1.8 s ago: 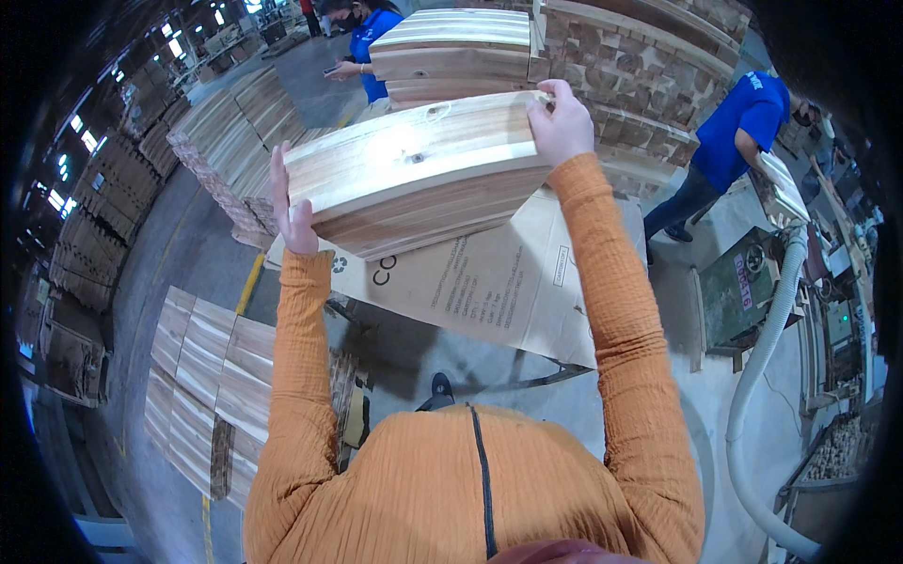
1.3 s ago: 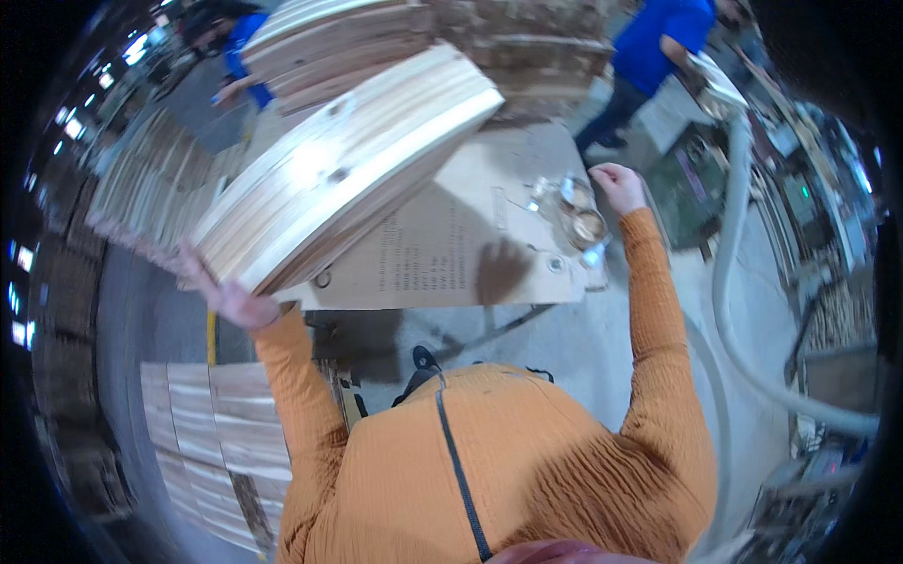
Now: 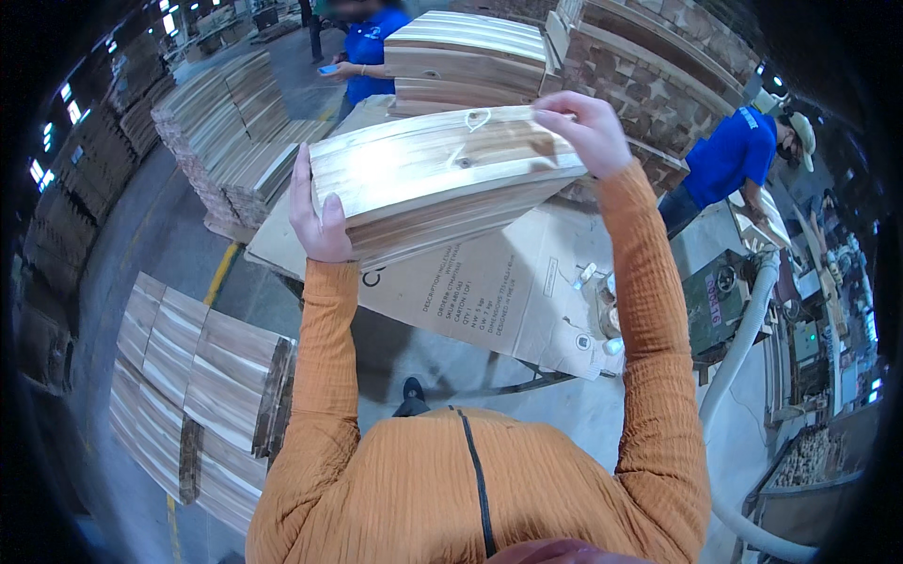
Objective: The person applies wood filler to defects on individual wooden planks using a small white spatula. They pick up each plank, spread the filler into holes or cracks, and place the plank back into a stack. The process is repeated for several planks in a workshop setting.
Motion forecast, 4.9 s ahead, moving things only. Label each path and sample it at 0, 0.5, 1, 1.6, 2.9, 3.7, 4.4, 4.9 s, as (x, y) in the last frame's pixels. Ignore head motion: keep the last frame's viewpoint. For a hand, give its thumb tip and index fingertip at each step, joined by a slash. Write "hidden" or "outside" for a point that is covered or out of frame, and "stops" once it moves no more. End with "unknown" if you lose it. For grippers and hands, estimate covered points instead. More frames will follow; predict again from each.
right hand: (542, 119)/(540, 114) (476, 117)/(478, 112) (480, 110)/(480, 104) (491, 110)/(485, 100) (472, 159)/(472, 102) (472, 209)/(460, 141) stops

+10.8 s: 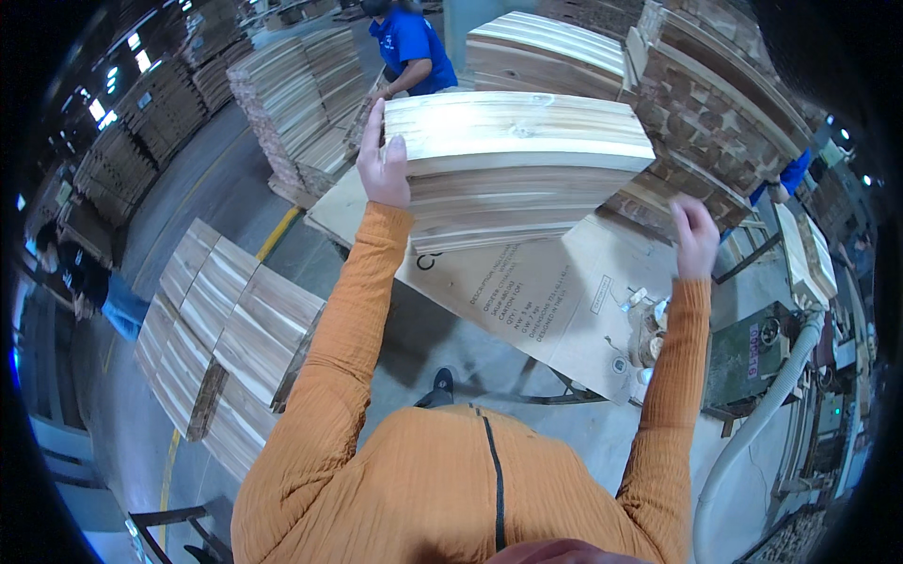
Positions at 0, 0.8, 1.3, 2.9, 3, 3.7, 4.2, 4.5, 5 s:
small white glue bottle with nozzle: (645, 376) hidden hidden (655, 377) (664, 381) (607, 65) (582, 64) (572, 67) (573, 66)
left hand: (396, 139)/(381, 104) (401, 128)/(384, 96) (402, 128)/(386, 98) (387, 111)/(376, 84) (389, 111)/(377, 83) stops
right hand: (670, 210)/(672, 209) (549, 93)/(541, 91) (557, 108)/(545, 91) (648, 374)/(656, 386) (651, 373)/(658, 385) (600, 57)/(597, 59) (590, 53)/(590, 65) (580, 52)/(583, 70) (579, 53)/(582, 70)

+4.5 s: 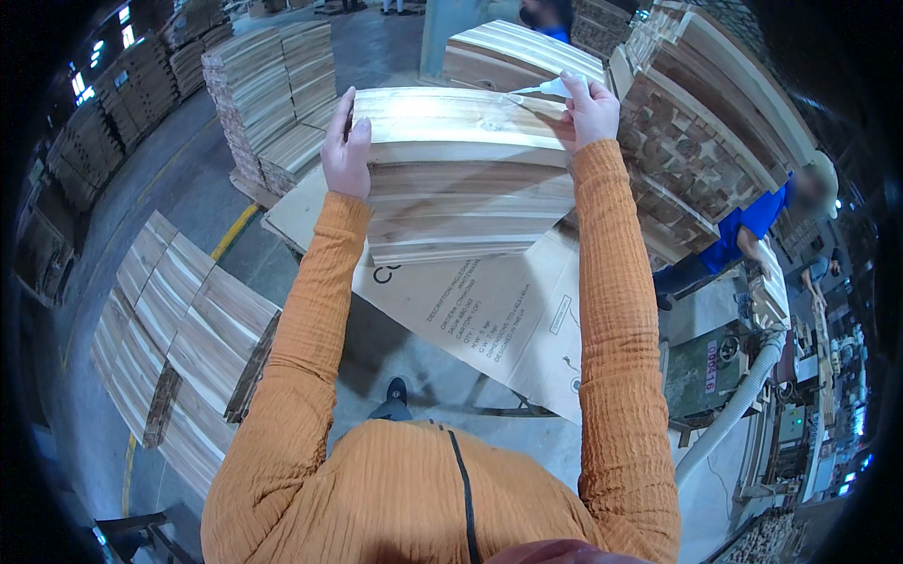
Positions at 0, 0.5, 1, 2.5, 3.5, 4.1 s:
right hand: (564, 70)/(564, 89) (563, 71)/(563, 89) (563, 72)/(563, 90) (567, 73)/(563, 86) (553, 83)/(550, 94) (551, 85)/(549, 96)

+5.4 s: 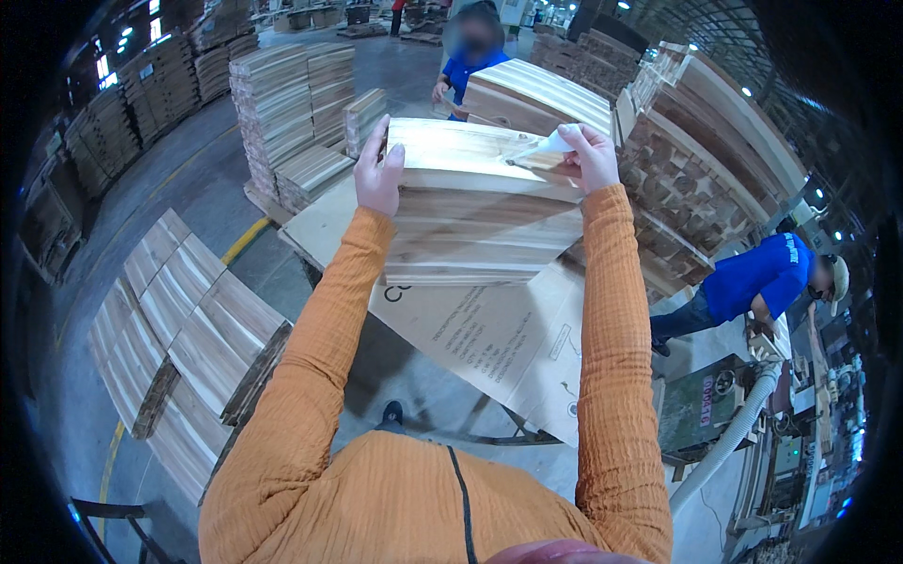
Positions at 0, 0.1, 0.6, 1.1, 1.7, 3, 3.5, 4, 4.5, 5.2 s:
bundle of wooden planks: (484, 199) (484, 199) (484, 201) (473, 194) (486, 205) (428, 364) (230, 402) (188, 366) (192, 335) (192, 335)
small white glue bottle with nozzle: (559, 142) (565, 135) (650, 320) (616, 415) (602, 418) hidden hidden hidden hidden hidden
left hand: (399, 146)/(386, 117) (400, 144)/(387, 116) (399, 123)/(385, 105) (383, 112)/(386, 99) (372, 135)/(389, 114) (356, 317)/(374, 317) (177, 387)/(196, 384) (161, 405)/(173, 398) (188, 386)/(204, 376) (193, 387)/(214, 398)
right hand: (562, 125)/(559, 134) (575, 120)/(569, 127) (653, 323)/(652, 317) (606, 416)/(611, 416) (602, 440)/(604, 437) (575, 352)/(552, 347) (313, 353)/(306, 356) (217, 294)/(222, 304) (203, 275)/(210, 284) (214, 276)/(217, 265)

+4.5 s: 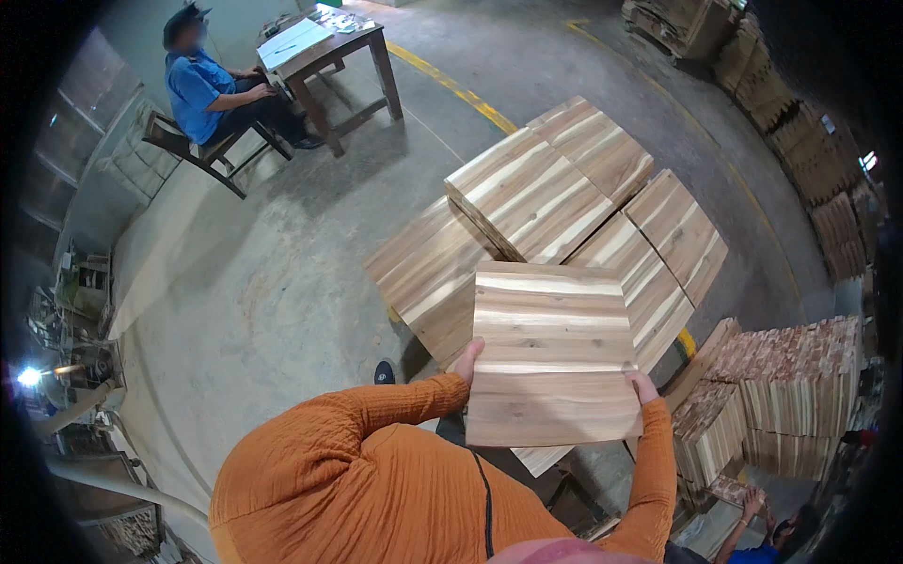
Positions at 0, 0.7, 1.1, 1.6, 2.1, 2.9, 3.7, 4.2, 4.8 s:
bundle of wooden planks: (552, 352) (552, 354) (557, 361) (592, 347) (665, 280) (692, 235) (697, 244) stops
left hand: (483, 338)/(500, 349) (485, 333)/(476, 343) (473, 288)/(467, 299) (509, 281)/(500, 294) (583, 241)/(568, 256) (633, 213)/(641, 200) (622, 225)/(641, 204) (552, 346)/(578, 329) (544, 438)/(550, 428)
right hand: (627, 372)/(615, 371) (618, 396)/(632, 396) (525, 463)/(510, 456) (567, 441)/(560, 436) (666, 371)/(669, 371) (685, 294)/(702, 292) (658, 308)/(675, 300) (545, 451)/(539, 454) (480, 534)/(480, 532)

